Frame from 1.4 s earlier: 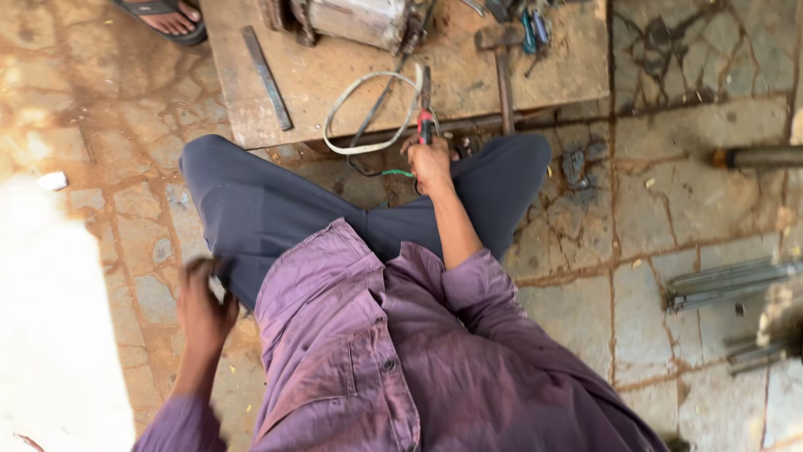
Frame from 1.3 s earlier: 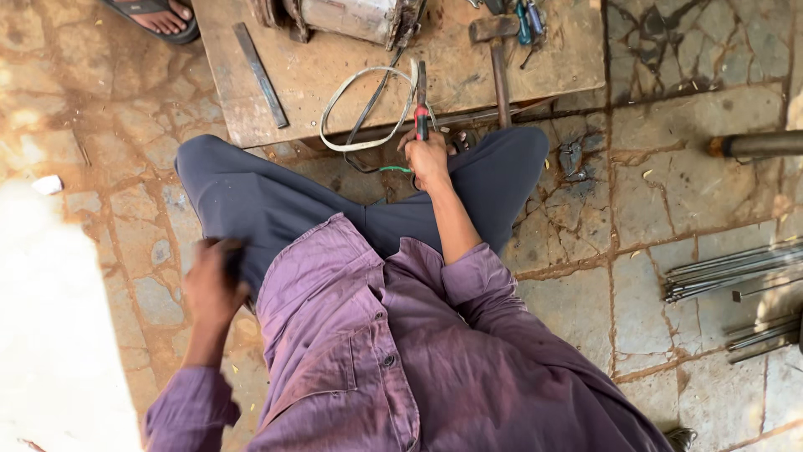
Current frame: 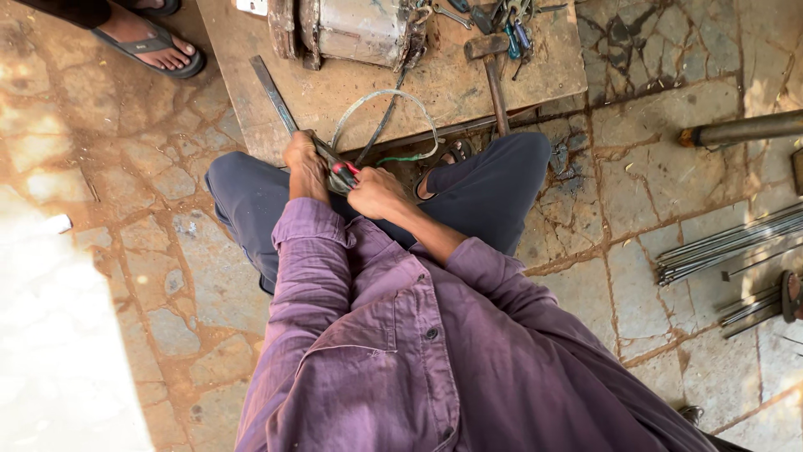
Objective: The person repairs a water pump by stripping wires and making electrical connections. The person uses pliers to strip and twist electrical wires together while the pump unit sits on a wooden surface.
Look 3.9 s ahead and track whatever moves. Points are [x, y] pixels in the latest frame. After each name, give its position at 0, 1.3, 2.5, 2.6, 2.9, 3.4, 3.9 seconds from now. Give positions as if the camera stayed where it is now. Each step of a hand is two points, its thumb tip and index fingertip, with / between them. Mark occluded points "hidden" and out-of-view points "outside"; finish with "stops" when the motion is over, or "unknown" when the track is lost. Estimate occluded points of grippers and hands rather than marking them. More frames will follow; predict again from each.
red-handled pliers: [339, 167] [397, 161] [412, 93] [414, 93] [415, 92] [411, 92] [422, 113]
white electrical cable: [383, 92] [395, 100] [378, 89] [379, 90] [380, 87] [430, 98] [432, 98]
left hand: [307, 120]/[316, 131] [336, 89]/[358, 110] [373, 123]/[372, 140] [383, 130]/[368, 149] [384, 129]/[373, 146] [366, 112]/[377, 129] [369, 100]/[382, 116]
right hand: [357, 191]/[361, 195] [408, 198]/[407, 199] [385, 127]/[381, 117] [386, 127]/[383, 117] [390, 129]/[387, 119] [383, 129]/[385, 114] [386, 136]/[391, 128]

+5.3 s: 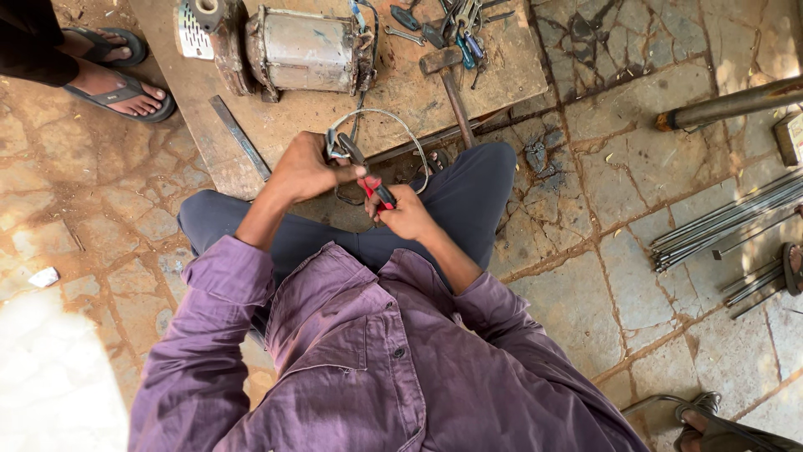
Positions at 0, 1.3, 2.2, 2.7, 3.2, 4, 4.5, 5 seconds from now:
red-handled pliers: [365, 177] [380, 136] [365, 174] [367, 177] [368, 181] [416, 137] [364, 164] [374, 170]
white electrical cable: [386, 113] [385, 112] [381, 119] [372, 111] [369, 112] [369, 107] [385, 117] [379, 117]
left hand: [356, 175]/[338, 170] [329, 151]/[330, 147] [337, 158]/[328, 161] [344, 163]/[326, 160] [365, 175]/[334, 175] [317, 146]/[308, 152] [340, 144]/[346, 157] [371, 169]/[347, 170]
right hand: [382, 215]/[373, 212] [364, 165]/[362, 153] [372, 218]/[355, 182] [388, 210]/[372, 206] [391, 218]/[368, 206] [406, 184]/[401, 145] [380, 200]/[365, 164] [389, 197]/[374, 192]

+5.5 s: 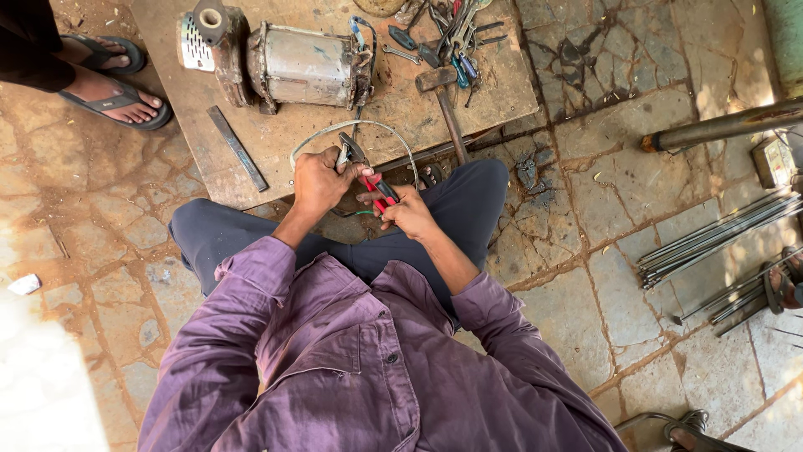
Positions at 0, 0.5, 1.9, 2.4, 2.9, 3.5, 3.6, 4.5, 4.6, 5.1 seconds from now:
red-handled pliers: [369, 177] [441, 136] [381, 130] [402, 144] [378, 173] [370, 173] [370, 174] [393, 197] [395, 187] [372, 189]
white electrical cable: [358, 122] [369, 120] [374, 120] [347, 126] [370, 123] [382, 127] [382, 129] [335, 142] stops
left hand: [364, 165]/[333, 174] [328, 150]/[300, 165] [330, 153]/[332, 157] [355, 159]/[339, 178] [338, 159]/[321, 162] [347, 164]/[335, 179] [347, 160]/[342, 173] [350, 227]/[342, 194] [348, 212]/[334, 201] [349, 182]/[335, 171]
right hand: [384, 215]/[364, 196] [416, 172]/[418, 139] [345, 159]/[348, 157] [366, 162]/[368, 159] [382, 206]/[368, 173] [381, 209]/[361, 174] [380, 203]/[361, 174] [430, 202]/[427, 175] [435, 196]/[438, 172] [400, 232]/[370, 197]

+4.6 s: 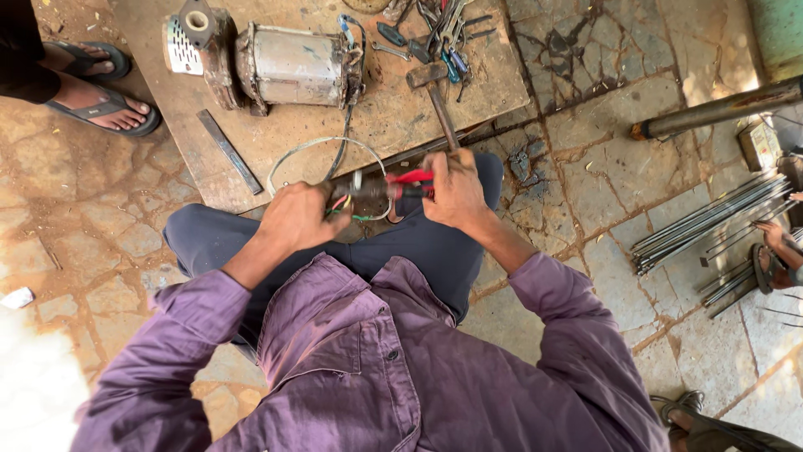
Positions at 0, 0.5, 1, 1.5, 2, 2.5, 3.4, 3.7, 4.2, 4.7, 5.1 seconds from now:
red-handled pliers: [390, 185] [367, 187] [371, 182] [378, 173] [372, 194] [376, 207] [381, 95] stops
white electrical cable: [329, 139] [328, 141] [328, 143] [333, 139] [351, 136] [342, 131] [344, 130] [341, 128] [349, 93] [421, 56] [435, 45]
left hand: [344, 212]/[329, 201] [344, 182]/[329, 171] [341, 179]/[328, 175] [347, 183]/[335, 179] [342, 191]/[334, 182] [326, 219]/[312, 205] [336, 172]/[343, 187] [337, 192]/[338, 206] [361, 205]/[357, 214] [461, 154]/[458, 153] [470, 117]/[461, 127]
right hand: [430, 192]/[433, 168] [397, 230]/[365, 196] [392, 221]/[366, 193] [395, 198]/[400, 185] [398, 237]/[398, 226] [419, 234]/[416, 236] [368, 139]/[360, 144] [347, 199]/[348, 201] [373, 205]/[372, 217] [490, 147]/[480, 144] [480, 121]/[471, 116]

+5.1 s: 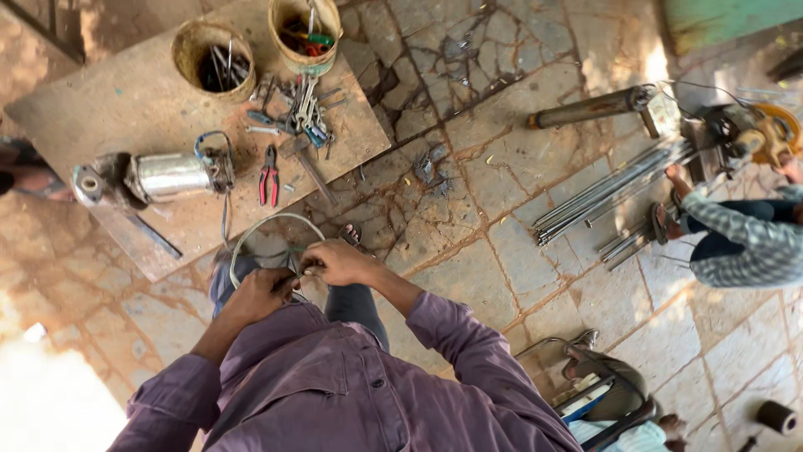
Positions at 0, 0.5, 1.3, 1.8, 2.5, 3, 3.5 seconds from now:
white electrical cable: [270, 217] [298, 187] [292, 259] [294, 285] hidden hidden [365, 347]
left hand: [296, 281]/[295, 282] [280, 251]/[285, 253] [330, 247]/[332, 249] [316, 231]/[318, 232] [315, 197]/[319, 199] unknown
right hand: [311, 274]/[307, 266] [407, 238]/[412, 238] [500, 155]/[500, 163] [396, 59]/[395, 41] outside [134, 152]/[130, 147] outside

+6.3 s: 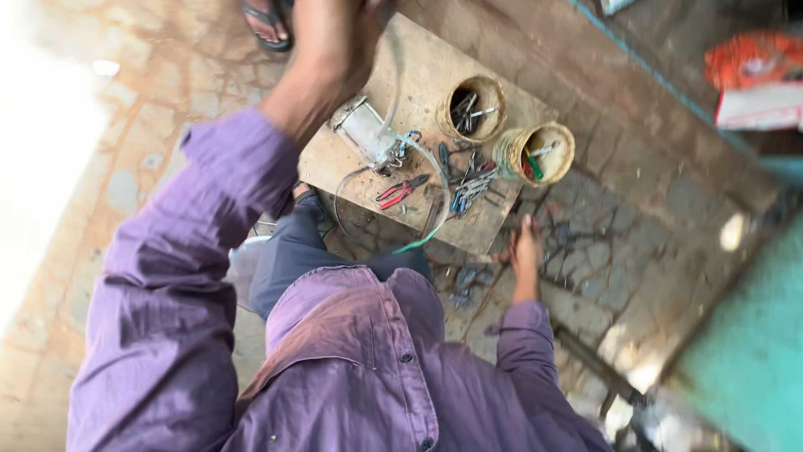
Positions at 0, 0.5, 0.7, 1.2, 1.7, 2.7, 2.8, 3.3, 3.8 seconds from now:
white electrical cable: [412, 142] [467, 74] [479, 87] [461, 109] [455, 132] [451, 153] [450, 156] [442, 159] [401, 141]
red test wire with probes: [496, 257] [523, 137] [469, 140] [428, 174] [413, 191] [408, 180] [416, 175] [402, 188] [406, 186]
left hand: outside [409, 127]/[411, 144] [425, 137]/[430, 161] [416, 144]/[415, 156] [393, 144]/[393, 150] [411, 153]/[411, 157] [412, 154]/[414, 157] [412, 163]/[412, 164] [408, 172]/[410, 171]
right hand: [527, 212]/[524, 211] [552, 135]/[526, 130] [514, 130]/[493, 129] [475, 196]/[460, 188] [511, 227]/[498, 220] [415, 171]/[423, 167] [410, 171]/[418, 167] [421, 172]/[424, 167] [425, 166]/[429, 157]

